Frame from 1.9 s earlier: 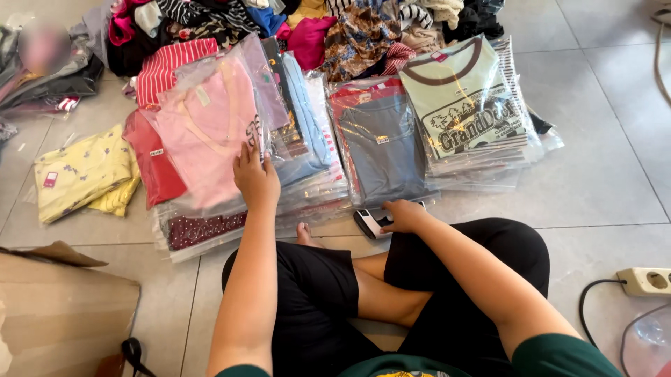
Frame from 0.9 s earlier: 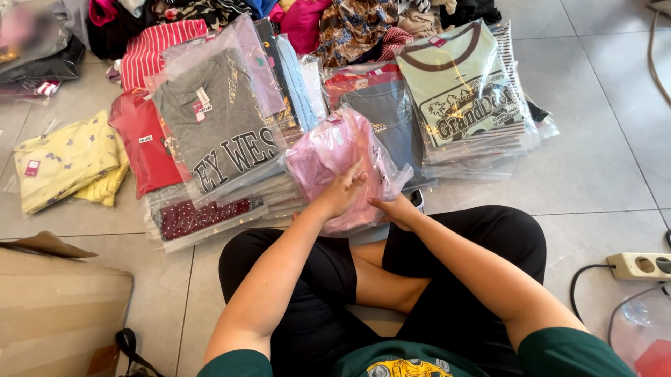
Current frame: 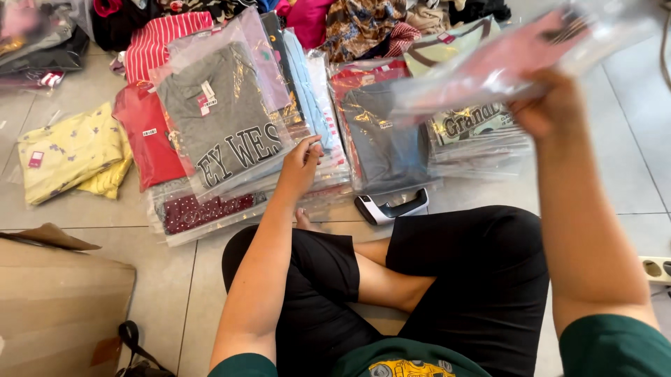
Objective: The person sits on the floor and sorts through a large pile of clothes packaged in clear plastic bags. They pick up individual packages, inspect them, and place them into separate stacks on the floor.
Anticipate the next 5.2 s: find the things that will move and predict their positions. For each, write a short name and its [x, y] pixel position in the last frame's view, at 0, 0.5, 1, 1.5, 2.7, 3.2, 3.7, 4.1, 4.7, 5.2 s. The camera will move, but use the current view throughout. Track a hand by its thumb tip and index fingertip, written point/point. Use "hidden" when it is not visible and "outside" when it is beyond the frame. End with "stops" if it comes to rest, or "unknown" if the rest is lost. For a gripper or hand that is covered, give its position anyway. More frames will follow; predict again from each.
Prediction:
bagged pink V-neck shirt: [514, 61] [467, 76] [430, 95] stops
bagged gray Key West shirt: [222, 120] [222, 120] [222, 120] [222, 131] [344, 182] [353, 187] [354, 187] [362, 192] [443, 130] [489, 84]
left hand: [319, 148]/[320, 139] [323, 152]/[322, 139] [293, 157]/[258, 124] [283, 146]/[270, 132] [384, 201]/[384, 180] [365, 194]/[366, 177] [364, 195]/[364, 177] [360, 190]/[360, 175] [342, 164]/[345, 153] [340, 169]/[343, 156]
right hand: [532, 77]/[529, 56] [527, 131]/[528, 141] [427, 158]/[432, 136] [401, 198]/[400, 184] [385, 215]/[389, 190] [386, 203]/[395, 203] [381, 204]/[390, 201] [401, 195]/[399, 190] [465, 136]/[474, 120] [519, 121]/[525, 129]

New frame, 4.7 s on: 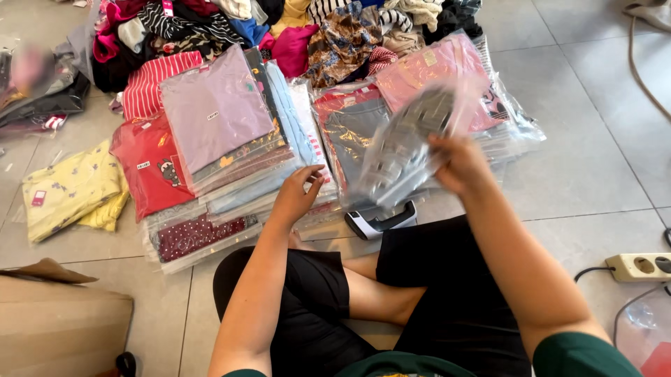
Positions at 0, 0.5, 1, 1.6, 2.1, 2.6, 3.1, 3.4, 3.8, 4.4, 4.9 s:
bagged gray Key West shirt: [414, 141] [465, 93] stops
bagged lavender shirt: [216, 109] [216, 109] [216, 109] [215, 114] [221, 124] [225, 137] [318, 192] [344, 200] [348, 203] [372, 194] [373, 197]
bagged black butterfly shirt: [263, 92] [263, 92] [263, 92] [263, 92] [263, 92] [263, 92] [263, 92] [263, 92] [263, 92] [263, 92] [260, 149]
left hand: [322, 179]/[325, 169] [322, 184]/[324, 171] [284, 188]/[261, 155] [264, 175]/[253, 157] [267, 179]/[258, 165] [272, 173]/[269, 166] [363, 219]/[363, 205] [372, 232]/[371, 216] [316, 181]/[312, 161] [268, 179]/[255, 151] [299, 170]/[296, 171]
right hand: [437, 145]/[444, 130] [497, 126]/[505, 133] [405, 176]/[408, 154] [388, 205]/[389, 197] [390, 206]/[390, 197] [390, 207]/[389, 198] [374, 214]/[372, 200] [371, 209]/[377, 204] [379, 218]/[382, 205] [418, 191]/[415, 184] [409, 193]/[407, 182]

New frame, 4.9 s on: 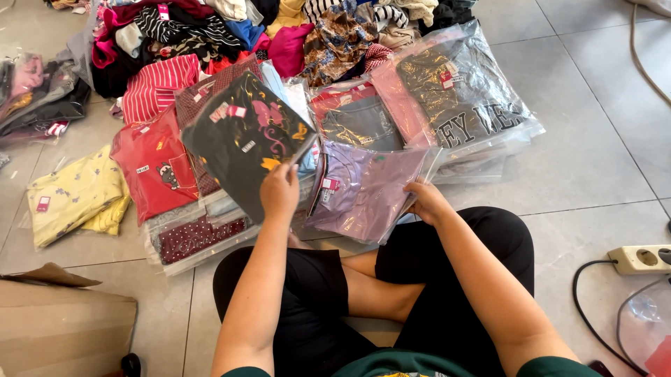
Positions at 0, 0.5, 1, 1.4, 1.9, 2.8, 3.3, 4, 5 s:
bagged lavender shirt: [369, 192] [385, 200] [410, 216] hidden hidden hidden hidden hidden hidden
bagged black butterfly shirt: [250, 141] [315, 187] [343, 198] [363, 205] [357, 209] [391, 211] hidden hidden hidden
bagged maroon checked shirt: [199, 96] [199, 96] [199, 96] [199, 96] [235, 126] [330, 198] [347, 210] stops
left hand: [296, 168]/[294, 168] [368, 198]/[366, 188] [361, 204]/[367, 180] [273, 181]/[255, 151] [268, 168]/[262, 156] [364, 192]/[361, 198] [382, 231]/[378, 194] [268, 181]/[246, 155] [266, 168]/[262, 159]
right hand: [406, 188]/[404, 177] [384, 198]/[380, 184] [386, 204]/[389, 191] [412, 197]/[413, 187] [398, 203]/[399, 192] [392, 206]/[393, 197] [400, 181]/[398, 189] [392, 200]/[395, 190] [394, 201]/[396, 190]

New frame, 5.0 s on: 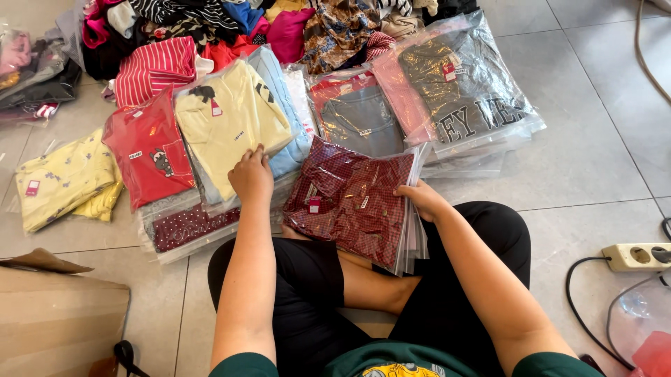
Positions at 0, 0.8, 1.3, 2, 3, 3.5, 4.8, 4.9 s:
bagged maroon checked shirt: [351, 201] [395, 210] [399, 207] [403, 218] stops
bagged pale yellow shirt with black print: [233, 126] [321, 201] [331, 201] stops
left hand: [265, 157]/[261, 147] [368, 192]/[358, 191] [372, 188]/[373, 189] [385, 209]/[378, 183] [374, 202]/[373, 189] [394, 214]/[380, 216] [388, 212]/[385, 214] [389, 214]/[386, 216]

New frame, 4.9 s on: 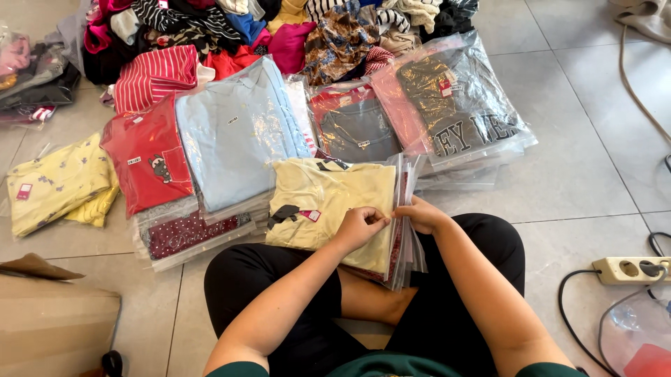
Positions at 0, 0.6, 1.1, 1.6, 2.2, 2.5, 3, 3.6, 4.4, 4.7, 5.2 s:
bagged maroon checked shirt: [399, 232] [400, 239] [403, 233] [391, 273] [382, 224] [400, 104] [397, 147] [439, 79] [424, 86] stops
bagged pale yellow shirt with black print: [333, 212] [338, 211] [344, 208] [349, 212] [379, 172] [460, 72] [432, 94] [396, 124] [381, 118] stops
left hand: [387, 224]/[384, 225] [355, 224]/[346, 198] [357, 222]/[348, 196] [362, 211]/[352, 187] [236, 153]/[238, 148] [227, 160]/[231, 151] [242, 161]/[247, 159] [268, 169]/[264, 165] [277, 197]/[252, 160] [276, 186]/[258, 160] [267, 172]/[261, 159]
right hand: [392, 214]/[388, 199] [373, 213]/[396, 189] [381, 207]/[401, 193] [397, 207]/[403, 195] [452, 153]/[451, 160] [521, 92]/[510, 65] [469, 126]/[474, 131] [446, 145]/[466, 164] [420, 156]/[418, 166] [413, 175]/[420, 183] [389, 191]/[387, 196]

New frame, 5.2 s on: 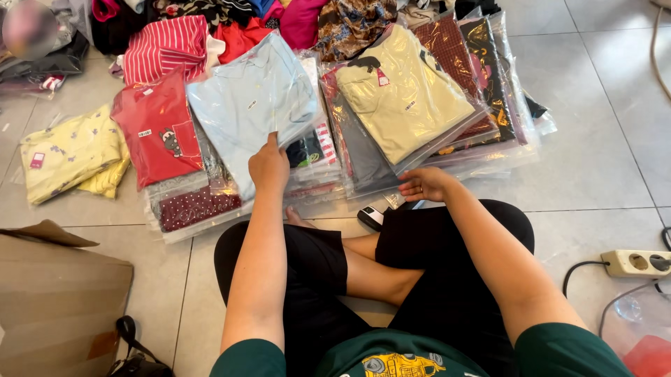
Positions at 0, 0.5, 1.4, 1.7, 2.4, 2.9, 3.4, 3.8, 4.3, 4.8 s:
bagged light blue shirt: [255, 113] [304, 145] [323, 154] [327, 155] [326, 156] [326, 156] [328, 155] [327, 155] [325, 159] [330, 156]
left hand: [280, 150]/[275, 136] [346, 169]/[334, 159] [370, 171]/[359, 165] [385, 191]/[373, 174] [373, 188]/[369, 189] [373, 185]/[370, 190] [376, 189]/[373, 190] [377, 193]/[373, 192] [374, 195]/[367, 200] [382, 205]/[378, 205]
right hand: [404, 172]/[402, 178] [385, 168]/[378, 161] [397, 171]/[393, 170] [389, 174]/[387, 172] [384, 177]/[387, 174] [379, 181]/[383, 175] [376, 184]/[388, 175] [381, 188]/[387, 178] [382, 191]/[382, 183] [377, 184]/[383, 179]

